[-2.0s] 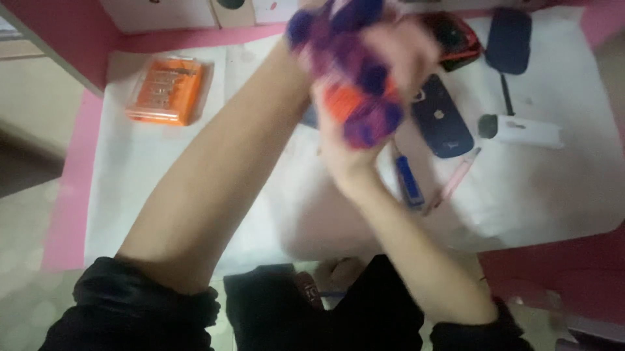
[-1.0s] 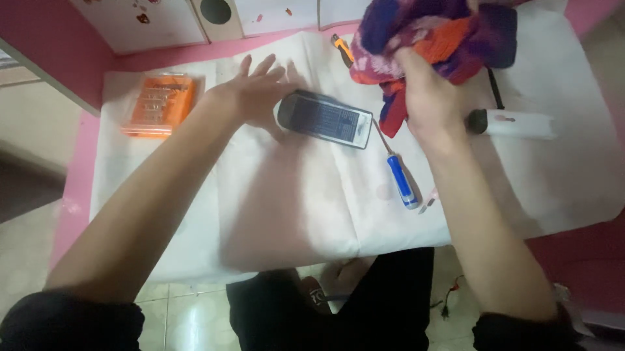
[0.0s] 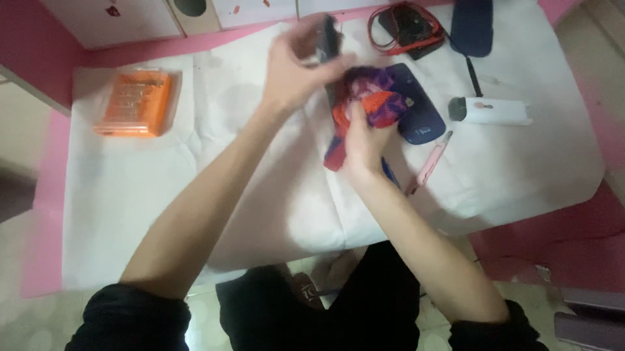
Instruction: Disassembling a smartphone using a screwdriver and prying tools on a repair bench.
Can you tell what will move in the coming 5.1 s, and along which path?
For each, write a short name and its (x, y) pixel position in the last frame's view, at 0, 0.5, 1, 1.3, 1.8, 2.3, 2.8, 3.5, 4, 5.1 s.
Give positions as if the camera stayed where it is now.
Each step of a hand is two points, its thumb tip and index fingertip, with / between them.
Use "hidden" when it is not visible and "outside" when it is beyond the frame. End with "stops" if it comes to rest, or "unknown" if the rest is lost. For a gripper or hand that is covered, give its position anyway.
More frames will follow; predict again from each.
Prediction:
purple, red and orange patterned cloth: (369, 105) (375, 33) (310, 48) (317, 45) (300, 53) (173, 16) (127, 69) stops
smartphone with white bezel: (329, 41) (267, 39) hidden hidden hidden outside (123, 27) (269, 92) (245, 150) (214, 63)
blue phone back cover with Apple logo: (414, 105) (414, 105) (414, 105) (414, 105) (414, 105) (414, 105) (409, 104) (406, 90) (330, 108) (254, 75)
left hand: (352, 58)/(334, 20) (305, 22)/(293, 22) (209, 58)/(202, 60) (198, 87)/(193, 90) unknown
right hand: (358, 102)/(381, 102) (357, 4)/outside (261, 45)/(278, 30) (253, 21)/(251, 28) (278, 49)/(281, 41) (98, 22)/(98, 10) (385, 123)/(427, 85) (400, 123)/(424, 60) (354, 98)/(327, 88) (266, 59)/outside

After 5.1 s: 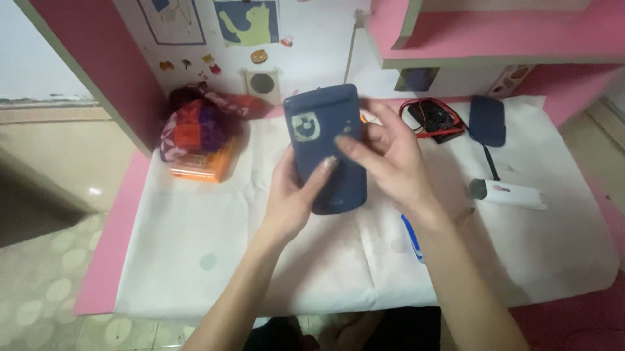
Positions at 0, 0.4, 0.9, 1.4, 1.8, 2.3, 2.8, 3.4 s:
smartphone with white bezel: (324, 146) (336, 164) (362, 161) hidden hidden hidden hidden hidden
blue phone back cover with Apple logo: (326, 148) (337, 166) (365, 159) (500, 145) (583, 165) (582, 157) (537, 160) (516, 186)
calculator with white front and navy back: (487, 121) (487, 121) (487, 121) (493, 119) (498, 117) (505, 115) (168, 218) (200, 260)
navy calculator slide cover: (487, 121) (487, 121) (487, 121) (493, 119) (498, 117) (505, 115) (168, 218) (200, 260)
blue-handled screwdriver: (410, 232) (410, 232) (410, 232) (410, 232) (410, 232) (410, 232) (410, 232) (438, 266)
left hand: (329, 161)/(324, 138) (337, 175)/(328, 159) (344, 186)/(347, 156) (489, 140)/(473, 108) (516, 122)/(485, 97) (507, 134)/(479, 103) (183, 263)/(192, 240) (239, 295)/(187, 241)
right hand: (342, 140)/(349, 99) (351, 165)/(366, 117) (350, 161)/(379, 119) (502, 198)/(495, 182) (592, 182)/(589, 162) (594, 173)/(586, 168) (543, 187)/(547, 188) (434, 287)/(462, 294)

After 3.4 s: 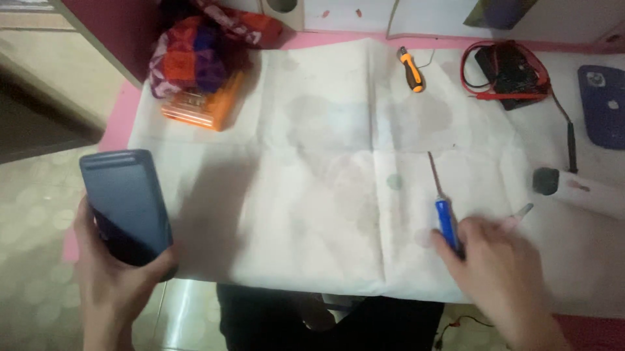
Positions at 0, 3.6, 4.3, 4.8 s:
calculator with white front and navy back: (127, 207) (98, 284) (365, 10) (448, 30)
navy calculator slide cover: (127, 207) (98, 284) (314, 80) (292, 38)
blue-handled screwdriver: (445, 218) (511, 122) stops
left hand: (178, 251)/(94, 186) (50, 243)/(78, 233) (289, 94)/(300, 30) (259, 58)/(269, 18)
right hand: (436, 236)/(470, 247) (548, 232)/(508, 217) outside outside/(458, 4)

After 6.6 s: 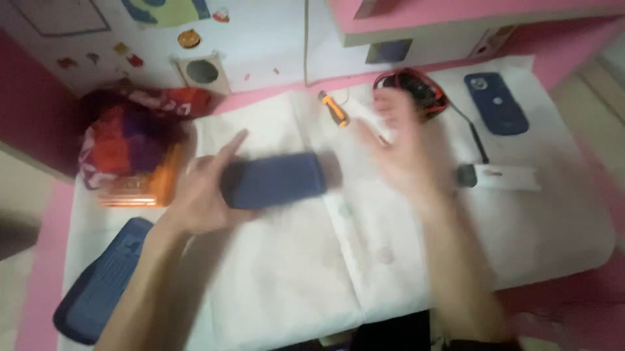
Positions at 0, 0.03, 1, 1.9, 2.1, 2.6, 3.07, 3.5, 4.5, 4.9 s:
calculator with white front and navy back: (273, 181) (277, 187) (273, 212) (274, 212) (282, 210) (284, 210) (277, 214) (277, 214) (276, 209) (279, 207)
left hand: (253, 220)/(242, 135) (253, 225)/(246, 141) (231, 174)/(231, 173) (243, 218)/(262, 165) (270, 236)/(270, 166) (271, 239)/(274, 164) (273, 202)/(268, 157) (238, 187)/(256, 145) (263, 228)/(252, 189) (270, 226)/(261, 184)
right hand: (353, 125)/(375, 102) (369, 128)/(387, 106) unknown

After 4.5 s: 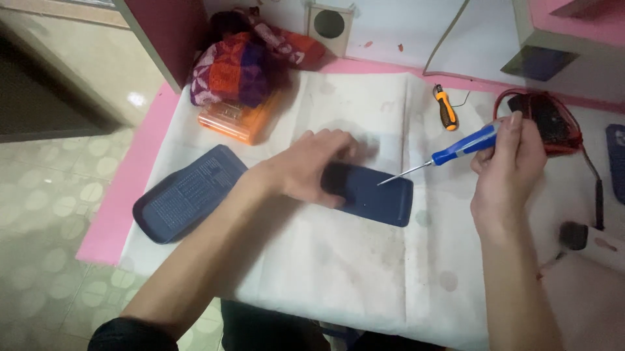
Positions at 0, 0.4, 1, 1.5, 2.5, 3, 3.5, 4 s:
left hand: (341, 206)/(344, 164) (347, 207)/(353, 162) (325, 164)/(367, 139) (336, 150)/(358, 136) (336, 153)/(360, 129) stops
right hand: (517, 117)/(496, 136) (513, 118)/(495, 138) (509, 119)/(490, 139) (503, 122)/(484, 139) stops

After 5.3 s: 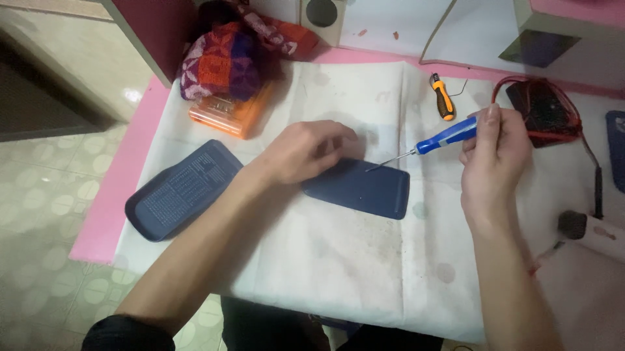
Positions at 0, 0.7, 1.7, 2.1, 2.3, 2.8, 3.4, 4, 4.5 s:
blue-handled screwdriver: (442, 137) (441, 140) (403, 133) (396, 143) (393, 144) (390, 144) (402, 136) (384, 147) (397, 147)
left hand: (337, 152)/(354, 142) (336, 154)/(355, 141) (343, 209)/(357, 158) (340, 209)/(361, 158) (341, 209)/(362, 158) (339, 211)/(363, 157) stops
right hand: (496, 110)/(478, 126) (483, 112)/(477, 126) (406, 113)/(435, 114) (390, 130)/(417, 127) (386, 136)/(413, 133) (373, 121)/(413, 118) (401, 141)/(404, 112) (368, 119)/(383, 106) (386, 130)/(415, 112)

